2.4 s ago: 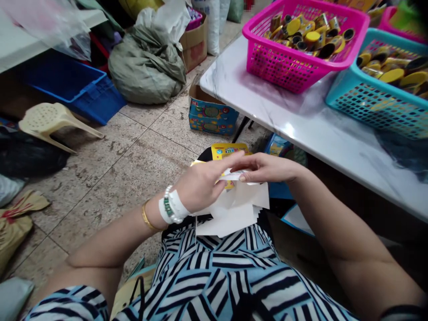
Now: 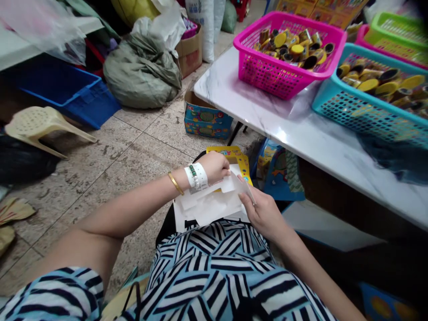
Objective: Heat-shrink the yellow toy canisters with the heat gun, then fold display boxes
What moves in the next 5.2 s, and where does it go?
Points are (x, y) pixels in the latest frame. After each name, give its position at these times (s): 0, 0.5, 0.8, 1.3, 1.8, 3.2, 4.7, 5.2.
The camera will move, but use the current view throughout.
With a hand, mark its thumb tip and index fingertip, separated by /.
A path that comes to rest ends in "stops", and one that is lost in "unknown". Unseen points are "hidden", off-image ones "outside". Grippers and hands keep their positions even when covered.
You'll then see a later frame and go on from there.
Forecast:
yellow display box with window (first): (215, 194) (209, 207) (210, 199) (207, 195) (206, 194) (201, 188) (203, 197) (206, 194)
left hand: (230, 171)/(226, 173) (207, 204)/(224, 159) (211, 197)/(223, 162) (206, 196)/(215, 179) (210, 192)/(216, 172) (189, 194)/(180, 174) (189, 201)/(199, 178) (188, 192)/(193, 179)
right hand: (240, 196)/(237, 175) (251, 187)/(227, 168) (219, 201)/(225, 161) (218, 200)/(222, 162) (215, 189)/(223, 159) (225, 217)/(221, 199) (216, 199)/(229, 202) (217, 202)/(211, 197)

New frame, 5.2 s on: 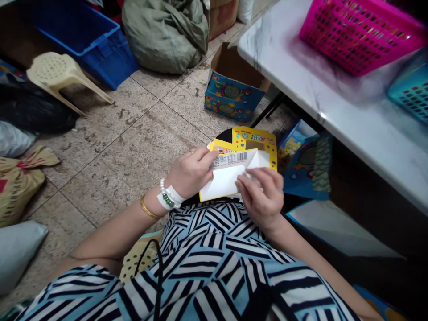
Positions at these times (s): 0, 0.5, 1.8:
yellow display box with window (first): (231, 173) (230, 171) (227, 164)
left hand: (212, 168)/(219, 155) (220, 159)/(220, 154) (222, 155)/(230, 147)
right hand: (241, 184)/(237, 177) (234, 194)/(226, 181) (224, 190)/(221, 166)

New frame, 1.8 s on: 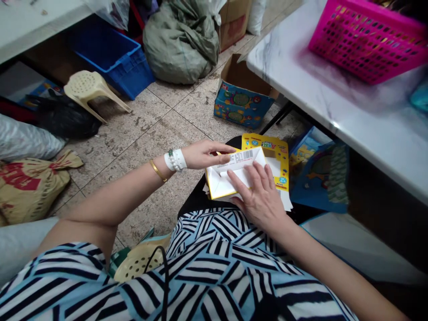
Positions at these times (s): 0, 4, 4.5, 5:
yellow display box with window (first): (235, 172) (262, 188) (249, 174) (266, 175)
left hand: (230, 163)/(238, 155) (235, 167)/(238, 166) (223, 174)/(233, 171) (334, 280)/(356, 261)

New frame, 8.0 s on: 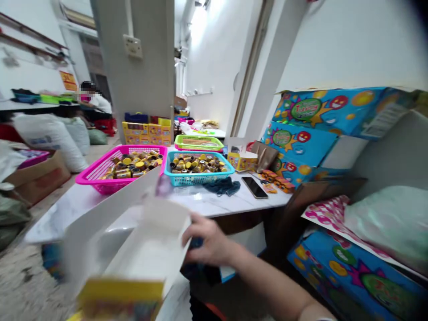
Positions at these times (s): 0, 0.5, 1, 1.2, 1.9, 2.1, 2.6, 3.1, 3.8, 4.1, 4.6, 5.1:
yellow display box with window (first): (134, 259) (261, 167) hidden hidden hidden hidden hidden hidden hidden hidden hidden hidden
yellow display box with window (second): outside outside outside outside outside outside (114, 310) outside outside outside outside outside
right hand: (178, 268)/(184, 251) (265, 172)/(271, 170) (149, 312)/(141, 300) outside/(137, 283) outside outside (128, 303)/(139, 301) (121, 274)/(130, 271) outside outside outside (124, 307)/(106, 307)

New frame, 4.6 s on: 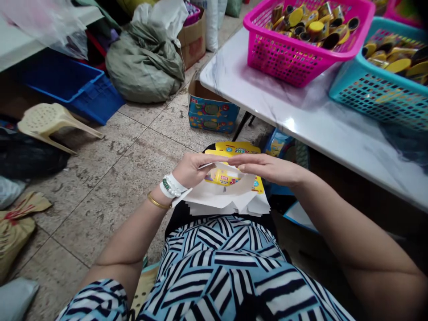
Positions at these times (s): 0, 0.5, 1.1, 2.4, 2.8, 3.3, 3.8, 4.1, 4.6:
yellow display box with window (second): (219, 183) (216, 178) (204, 186) (240, 180) (231, 188) (229, 189) (230, 193) (229, 195) (224, 191)
left hand: (215, 167)/(227, 162) (209, 165)/(217, 158) (196, 188)/(214, 187) (218, 180)/(234, 165) (211, 180)/(221, 176) (218, 182)/(217, 185) (223, 178)/(232, 169) (217, 172)/(220, 171) (189, 185)/(196, 177)
right hand: (239, 169)/(226, 166) (241, 164)/(230, 153) (235, 183)/(221, 179) (279, 185)/(275, 190) (267, 187)/(279, 183) (241, 170)/(242, 178) (247, 183)/(238, 174) (229, 194)/(220, 174) (222, 195)/(201, 169)

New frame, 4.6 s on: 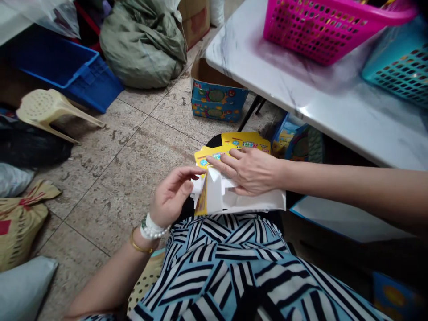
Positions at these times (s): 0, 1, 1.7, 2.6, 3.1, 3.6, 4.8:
yellow display box with window (second): (231, 185) (233, 197) (240, 196) (235, 190) (237, 190) (238, 191) (230, 183)
left hand: (194, 180)/(201, 171) (209, 195)/(215, 176) (234, 202)/(235, 173) (236, 196)/(236, 172) (233, 195)/(245, 182) (233, 189)/(244, 179) (229, 188)/(232, 168)
right hand: (229, 190)/(207, 161) (234, 196)/(213, 172) (259, 216)/(257, 181) (264, 200)/(259, 176) (273, 206)/(248, 177) (255, 204)/(242, 175) (250, 219)/(255, 180)

